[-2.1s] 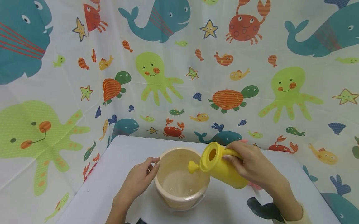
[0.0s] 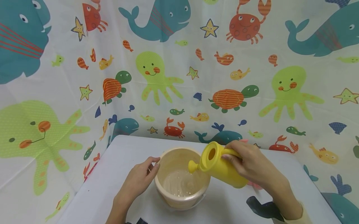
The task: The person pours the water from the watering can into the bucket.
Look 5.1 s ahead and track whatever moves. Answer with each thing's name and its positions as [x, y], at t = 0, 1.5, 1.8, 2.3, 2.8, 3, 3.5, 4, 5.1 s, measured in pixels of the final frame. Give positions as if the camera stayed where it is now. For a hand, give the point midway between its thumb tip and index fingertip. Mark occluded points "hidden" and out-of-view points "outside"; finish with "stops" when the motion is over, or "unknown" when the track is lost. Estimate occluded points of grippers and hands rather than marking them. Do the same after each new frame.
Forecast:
yellow watering can: [223, 166] [227, 167] [228, 168] [231, 169] [232, 171] [233, 171] [233, 172] [233, 170] [230, 167]
right hand: [220, 158] [229, 159] [233, 160] [239, 161] [242, 163] [243, 164] [245, 166] stops

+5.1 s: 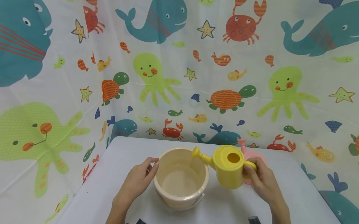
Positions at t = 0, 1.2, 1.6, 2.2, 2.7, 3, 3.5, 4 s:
yellow watering can: [229, 166] [224, 163] [225, 162] [223, 160] [222, 159] stops
right hand: [242, 166] [236, 165] [237, 165] [232, 165] [229, 165] stops

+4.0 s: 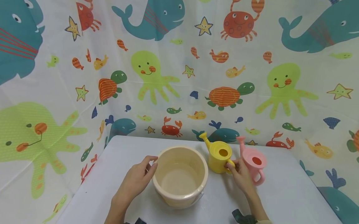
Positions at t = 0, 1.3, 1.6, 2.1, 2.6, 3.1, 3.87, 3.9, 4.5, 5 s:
right hand: [226, 164] [228, 163] [231, 160] [237, 158] [252, 156] [262, 157] [256, 165] [256, 165] [255, 173] [255, 174]

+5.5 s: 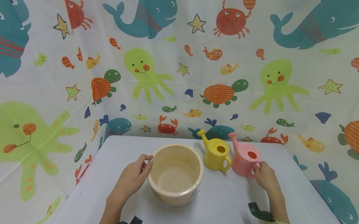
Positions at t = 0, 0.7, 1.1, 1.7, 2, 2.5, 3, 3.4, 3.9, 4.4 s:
pink watering can: [245, 160] [245, 158] [245, 157] [246, 157] [246, 156] [247, 157] [248, 157] [249, 158] [251, 157] [254, 154]
right hand: [253, 167] [256, 163] [257, 162] [258, 161] [258, 161] [257, 161] [258, 162] [258, 161] [261, 160] [265, 157]

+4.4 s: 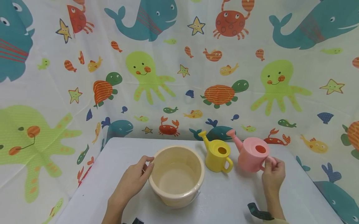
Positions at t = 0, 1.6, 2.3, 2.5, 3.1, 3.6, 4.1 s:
pink watering can: [253, 155] [257, 152] [256, 154] [255, 155] [249, 158] [245, 159] [240, 161]
right hand: [266, 158] [275, 153] [276, 154] [274, 154] [268, 154] [262, 155] [257, 156]

